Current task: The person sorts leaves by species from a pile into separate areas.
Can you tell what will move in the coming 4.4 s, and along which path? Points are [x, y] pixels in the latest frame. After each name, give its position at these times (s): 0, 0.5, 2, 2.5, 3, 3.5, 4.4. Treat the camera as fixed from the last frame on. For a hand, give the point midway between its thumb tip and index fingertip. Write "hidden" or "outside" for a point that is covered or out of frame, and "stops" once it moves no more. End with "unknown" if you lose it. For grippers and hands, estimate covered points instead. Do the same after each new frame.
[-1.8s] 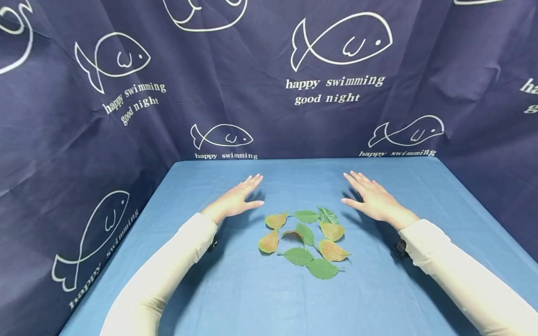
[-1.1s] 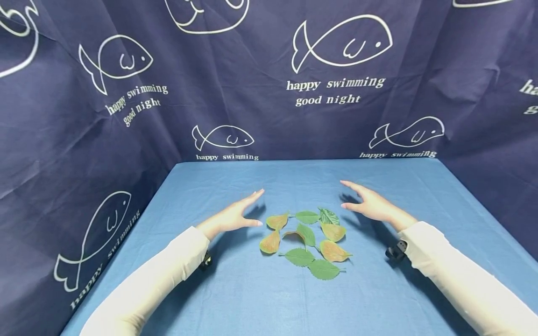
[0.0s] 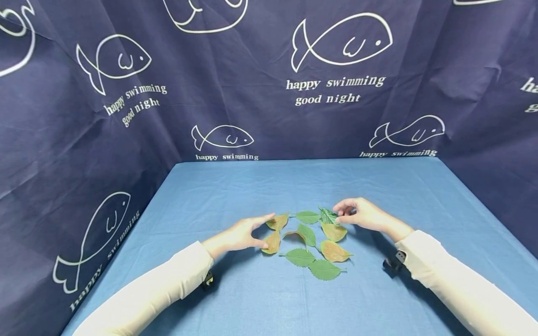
yellow-green leaf: [334, 231] [334, 232] [336, 236] [335, 239] [335, 237] [333, 229] [336, 216]
right hand: [341, 217] [341, 228] [344, 237] [343, 237] [344, 235] [344, 227] [348, 217]

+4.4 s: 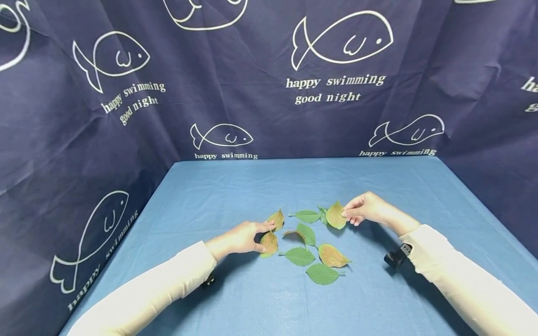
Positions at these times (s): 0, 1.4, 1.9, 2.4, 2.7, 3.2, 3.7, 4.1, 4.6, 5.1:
yellow-green leaf: [336, 216] [346, 198] [348, 194] [350, 194] [351, 193] [354, 188] [359, 182] [361, 180] stops
right hand: [348, 216] [358, 200] [360, 196] [362, 195] [363, 195] [365, 190] [370, 185] [372, 182] stops

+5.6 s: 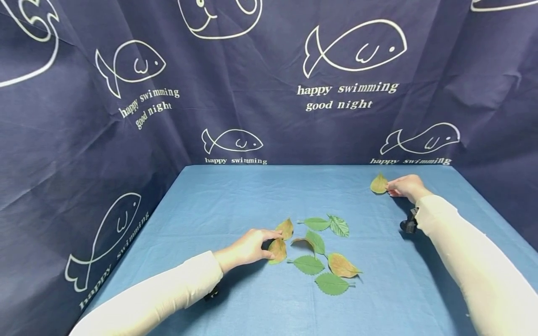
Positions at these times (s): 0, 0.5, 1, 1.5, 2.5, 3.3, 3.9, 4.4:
right hand: [393, 188] [395, 187] [396, 182] [395, 179] [379, 175] [372, 176] [362, 179] [359, 190]

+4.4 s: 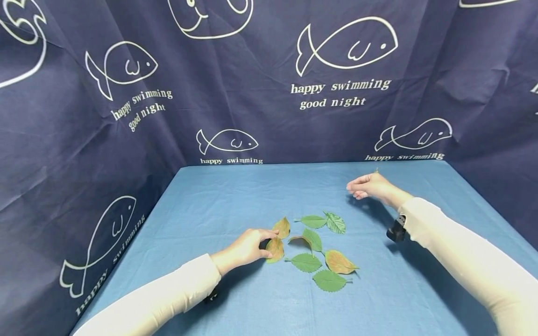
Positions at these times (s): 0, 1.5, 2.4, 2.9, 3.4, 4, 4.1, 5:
right hand: [354, 187] [340, 207] [338, 226] [339, 239] [338, 253] [340, 257] [340, 258] [339, 253]

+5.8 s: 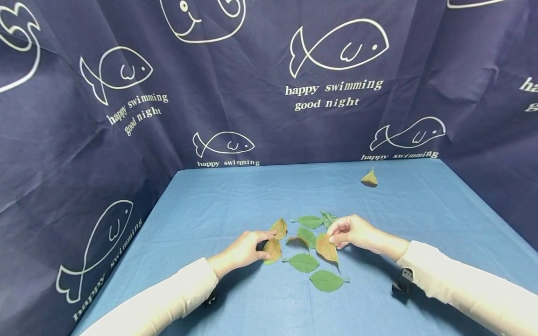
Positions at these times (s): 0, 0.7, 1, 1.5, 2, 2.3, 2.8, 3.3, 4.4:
orange-yellow leaf: [326, 248] [324, 231] [326, 224] [327, 209] [329, 196] [333, 189] [341, 181] [344, 177] [351, 167]
right hand: [334, 241] [335, 227] [337, 221] [337, 206] [341, 194] [346, 188] [354, 181] [357, 177] [363, 166]

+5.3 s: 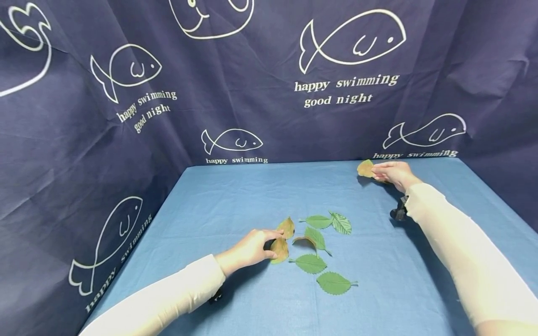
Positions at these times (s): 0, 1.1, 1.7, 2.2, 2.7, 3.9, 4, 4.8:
right hand: [377, 169] [376, 170] [378, 169] [375, 166] [369, 166] [360, 173] [359, 173] [345, 183]

